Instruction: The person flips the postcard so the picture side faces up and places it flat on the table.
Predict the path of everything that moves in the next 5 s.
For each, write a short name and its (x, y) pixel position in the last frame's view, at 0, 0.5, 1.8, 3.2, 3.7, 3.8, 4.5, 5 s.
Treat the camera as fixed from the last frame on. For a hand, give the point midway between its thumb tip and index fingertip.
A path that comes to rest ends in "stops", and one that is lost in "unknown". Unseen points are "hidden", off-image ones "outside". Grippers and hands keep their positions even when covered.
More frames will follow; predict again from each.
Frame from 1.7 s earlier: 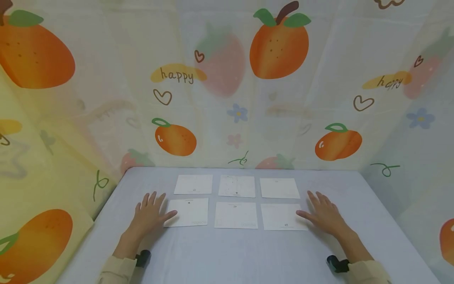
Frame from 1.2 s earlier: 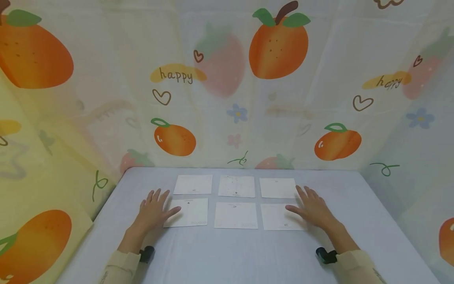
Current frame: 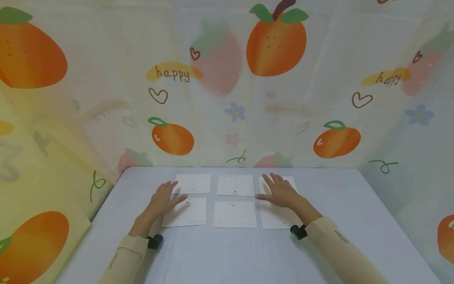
left hand: (178, 188) (179, 185) (178, 179) (172, 184) (171, 184) (172, 183) (172, 174) (172, 172)
right hand: (256, 185) (239, 180) (207, 175) (205, 183) (208, 185) (209, 184) (210, 177) (210, 173)

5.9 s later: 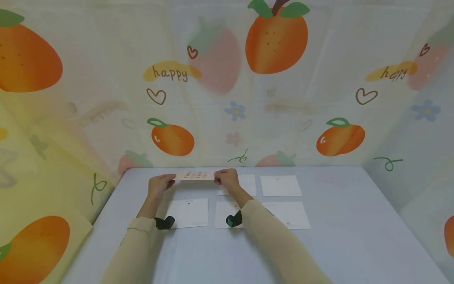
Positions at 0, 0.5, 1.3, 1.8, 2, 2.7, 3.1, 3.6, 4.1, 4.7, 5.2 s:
left hand: (171, 175) (171, 179) (172, 180) (172, 184) (172, 185) (172, 186) (170, 180) (182, 173) (200, 173) (214, 180) (218, 184)
right hand: (211, 174) (210, 176) (210, 180) (208, 183) (208, 184) (210, 183) (215, 174) (228, 167) (241, 169) (249, 178) (249, 180)

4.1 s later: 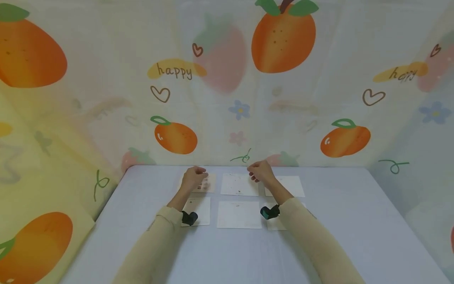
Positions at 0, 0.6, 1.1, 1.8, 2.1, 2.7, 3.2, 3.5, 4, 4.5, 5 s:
left hand: (202, 172) (216, 179) (220, 183) (219, 183) (220, 183) (219, 182) (218, 177) stops
right hand: (244, 169) (252, 177) (252, 180) (254, 182) (255, 183) (255, 181) (256, 175) (256, 173) (257, 170) (258, 169) (257, 173)

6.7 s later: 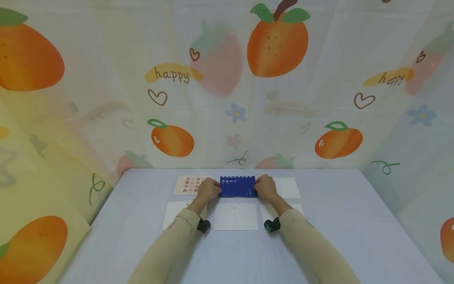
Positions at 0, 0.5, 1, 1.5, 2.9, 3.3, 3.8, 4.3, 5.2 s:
white postcard with black characters: (282, 188) (282, 188) (282, 188) (282, 188) (282, 188) (272, 185) (273, 186) (276, 185) (281, 180)
left hand: (216, 188) (217, 189) (221, 184) (238, 185) (259, 193) (259, 195) (260, 193) (260, 193) (258, 182)
right hand: (252, 186) (251, 189) (258, 179) (274, 181) (290, 188) (294, 189) (295, 190) (295, 187) (298, 180)

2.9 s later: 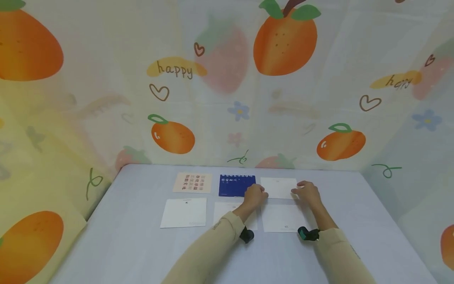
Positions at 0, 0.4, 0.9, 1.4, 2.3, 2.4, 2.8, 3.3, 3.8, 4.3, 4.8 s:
left hand: (260, 193) (260, 195) (260, 193) (260, 193) (259, 182) (258, 181) (257, 180) (257, 179) (258, 181) stops
right hand: (291, 189) (295, 190) (295, 191) (296, 188) (299, 181) (299, 180) (298, 179) (296, 180) (297, 183) (295, 184) (294, 187)

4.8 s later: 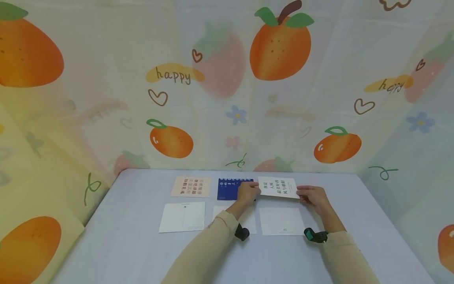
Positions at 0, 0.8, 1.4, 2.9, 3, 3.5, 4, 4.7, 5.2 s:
left hand: (255, 187) (256, 195) (255, 198) (205, 206) (200, 206) (181, 208) (169, 209) (163, 217) (158, 218)
right hand: (292, 189) (292, 193) (293, 194) (250, 202) (245, 203) (225, 208) (208, 213) (198, 215) (198, 212)

